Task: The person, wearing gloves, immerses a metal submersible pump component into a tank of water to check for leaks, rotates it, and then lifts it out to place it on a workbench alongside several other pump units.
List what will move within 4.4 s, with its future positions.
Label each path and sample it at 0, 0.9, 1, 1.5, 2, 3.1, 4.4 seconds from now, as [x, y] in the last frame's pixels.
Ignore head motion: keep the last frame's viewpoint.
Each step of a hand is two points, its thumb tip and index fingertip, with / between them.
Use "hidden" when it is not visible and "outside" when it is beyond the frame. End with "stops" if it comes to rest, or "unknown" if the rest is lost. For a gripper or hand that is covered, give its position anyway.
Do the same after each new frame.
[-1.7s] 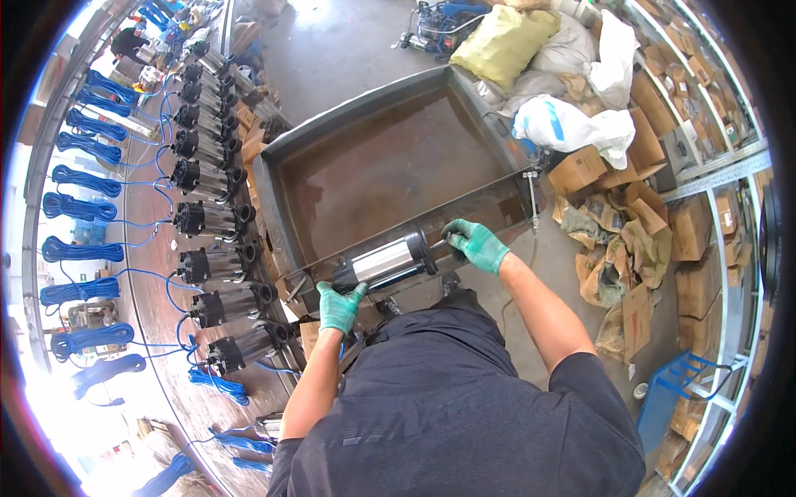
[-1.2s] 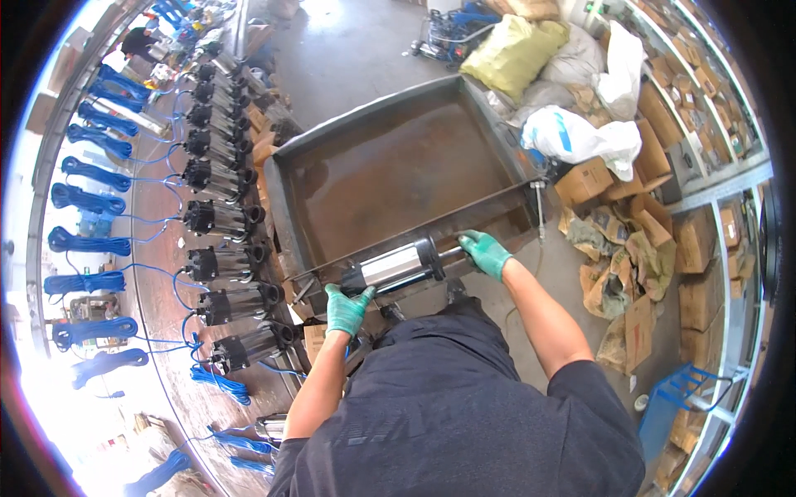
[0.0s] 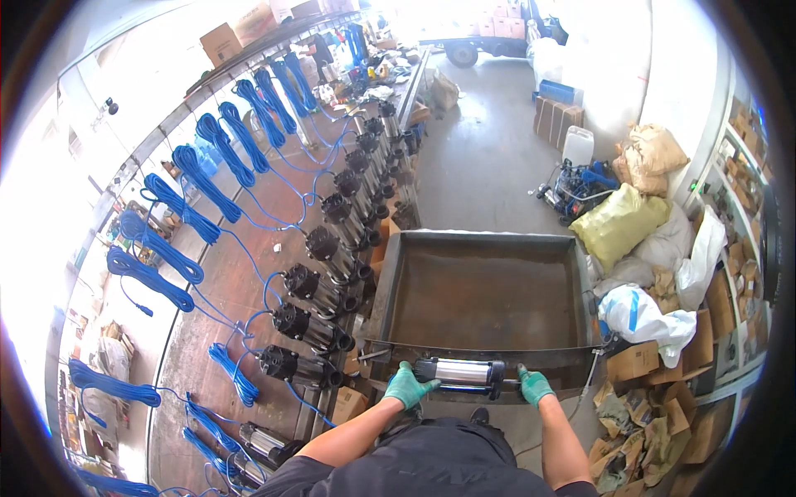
metal air nozzle on hose: [591, 372] [591, 372] [591, 372] [591, 372] [591, 372] [556, 411] [549, 408]
right hand: [519, 366]/[520, 380] [526, 390]/[522, 374] [524, 384]/[523, 371] [525, 374]/[521, 376] [538, 371]/[541, 369] [550, 374]/[549, 379] [546, 375]/[543, 370]

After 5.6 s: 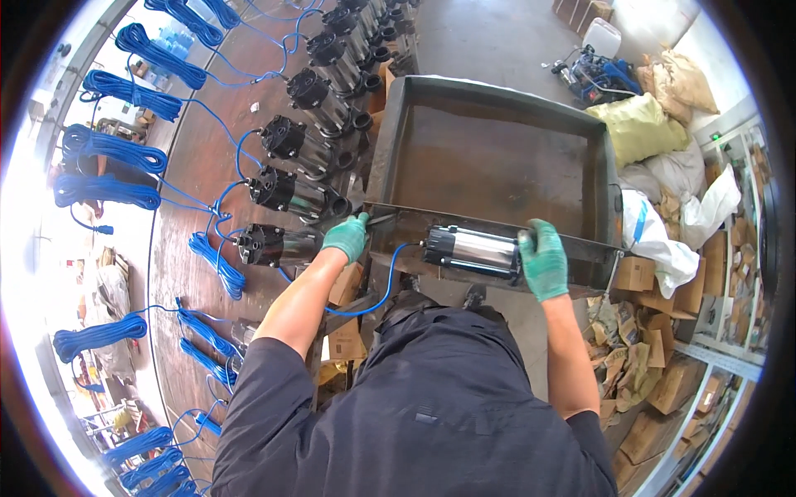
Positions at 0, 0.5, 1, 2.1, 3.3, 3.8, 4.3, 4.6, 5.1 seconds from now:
metal T-handle air fitting: [378, 220] [382, 235] [403, 237] [407, 237] [406, 236] stops
left hand: [366, 232]/[365, 218] [367, 238]/[370, 236] [394, 232]/[397, 236] [404, 239]/[406, 231] [403, 243]/[408, 230] [402, 238]/[392, 237] [397, 244]/[397, 230] [395, 244]/[383, 238] [398, 247]/[397, 235]
right hand: [524, 235]/[533, 222] [524, 233]/[525, 229] [526, 232]/[526, 229] [527, 236]/[526, 230] [526, 238]/[525, 232] [521, 236]/[520, 230] stops

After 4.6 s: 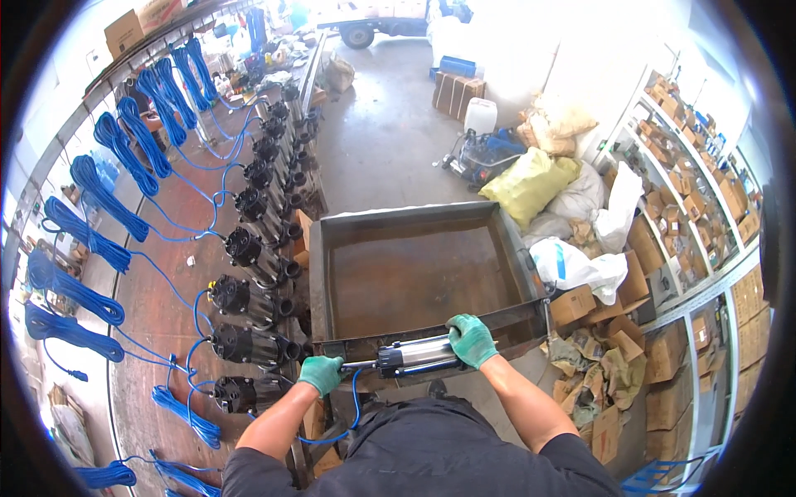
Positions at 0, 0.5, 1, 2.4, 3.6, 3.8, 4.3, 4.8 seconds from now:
metal air nozzle on hose: [547, 319] [547, 319] [547, 319] [543, 321] [355, 370] [320, 387] [322, 397] [324, 402]
left hand: [350, 371]/[337, 368] [354, 373]/[349, 363] [356, 370]/[359, 365] [313, 371]/[306, 360] [315, 309]/[317, 321] [289, 334]/[294, 345] [318, 353]/[320, 360] [331, 357]/[332, 363]
right hand: [454, 328]/[452, 324] [455, 328]/[452, 324] [458, 327]/[455, 324] [541, 335]/[552, 333] [435, 355]/[436, 350] [453, 340]/[455, 334] [449, 324]/[448, 324] [452, 323]/[453, 322]

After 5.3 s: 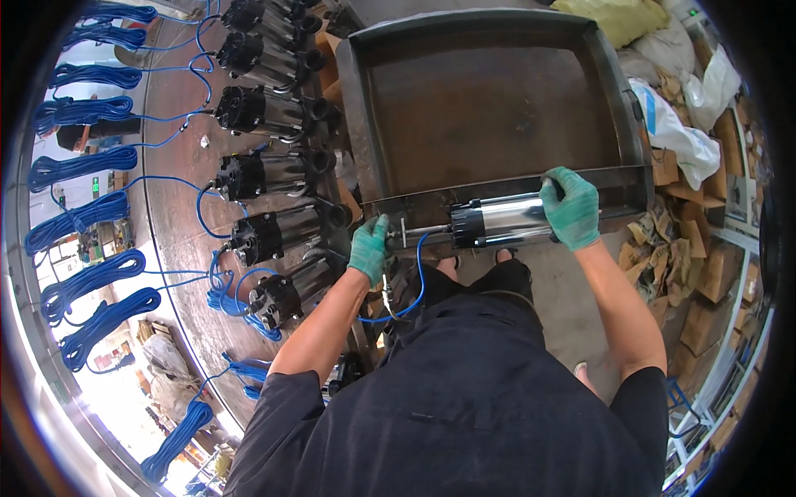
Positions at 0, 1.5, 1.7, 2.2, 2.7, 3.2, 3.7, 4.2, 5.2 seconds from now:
steel and black submersible pump with blue cable: [507, 220] [508, 221] [508, 221] [510, 218] [559, 130] [507, 132] [486, 137] stops
metal T-handle air fitting: [420, 231] [420, 231] [420, 231] [420, 231] [468, 132] [443, 143] [427, 150] stops
metal air nozzle on hose: [384, 281] [643, 191] stops
left hand: [386, 214]/[390, 219] [421, 289]/[406, 285] [429, 299]/[419, 300] [442, 285]/[451, 276] [418, 195]/[414, 185] [420, 155]/[416, 160] [414, 158]/[409, 166] [407, 157]/[401, 165] [399, 157]/[392, 166]
right hand: [550, 179]/[549, 178] [638, 211]/[644, 204] [627, 192]/[632, 179] [559, 193]/[555, 190] [604, 115]/[606, 106] [540, 117]/[537, 101] [532, 128]/[528, 110] [613, 139]/[614, 136] [607, 133]/[610, 141]

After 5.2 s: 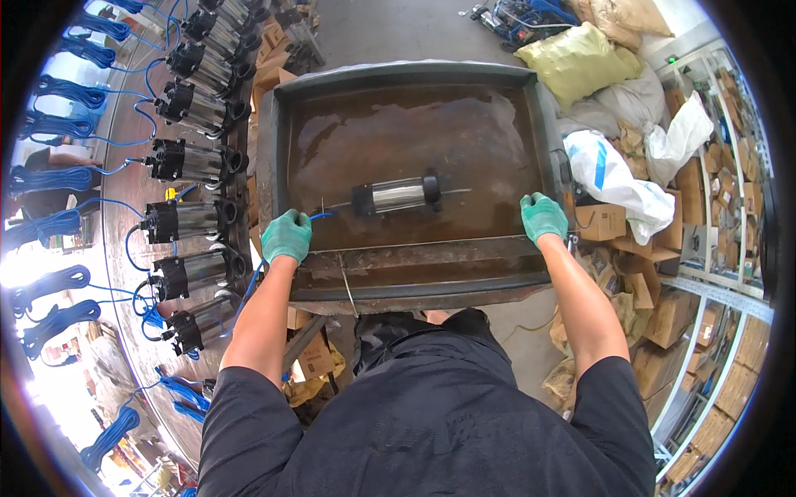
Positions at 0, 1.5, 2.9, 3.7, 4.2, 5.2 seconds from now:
steel and black submersible pump with blue cable: [397, 195] [397, 195] [397, 195] [397, 195] [417, 189] [402, 202]
left hand: [303, 213]/[299, 221] [402, 248]/[389, 239] [518, 296]/[531, 279] [333, 216]/[329, 204] [420, 174]/[414, 175] [396, 205]/[387, 200]
right hand: [529, 196]/[534, 203] [421, 115]/[387, 127] [317, 71]/[279, 107] [539, 192]/[540, 193] [526, 187]/[527, 202] [522, 188]/[523, 198]

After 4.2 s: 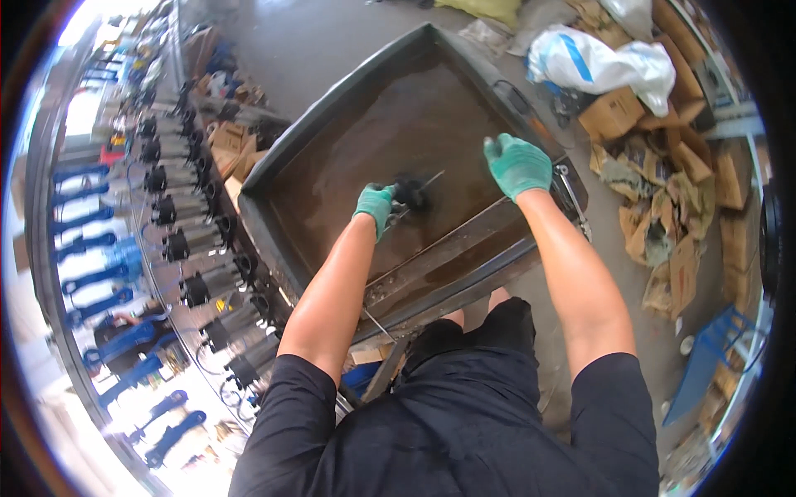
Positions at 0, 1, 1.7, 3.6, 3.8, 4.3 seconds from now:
steel and black submersible pump with blue cable: [403, 198] [395, 218] [399, 220] [394, 304] [407, 301] [426, 278]
metal T-handle air fitting: [346, 248] [346, 248] [346, 248] [346, 248] [346, 248] [371, 312]
left hand: [395, 185]/[393, 187] [391, 224]/[382, 223] [393, 224]/[384, 225] [445, 298]/[426, 301] [447, 313]/[433, 305] [339, 320]/[349, 321]
right hand: [490, 140]/[505, 151] [486, 143]/[496, 151] [487, 142]/[497, 151] [476, 275]/[465, 264] [483, 270]/[472, 261] [477, 247]/[472, 232]

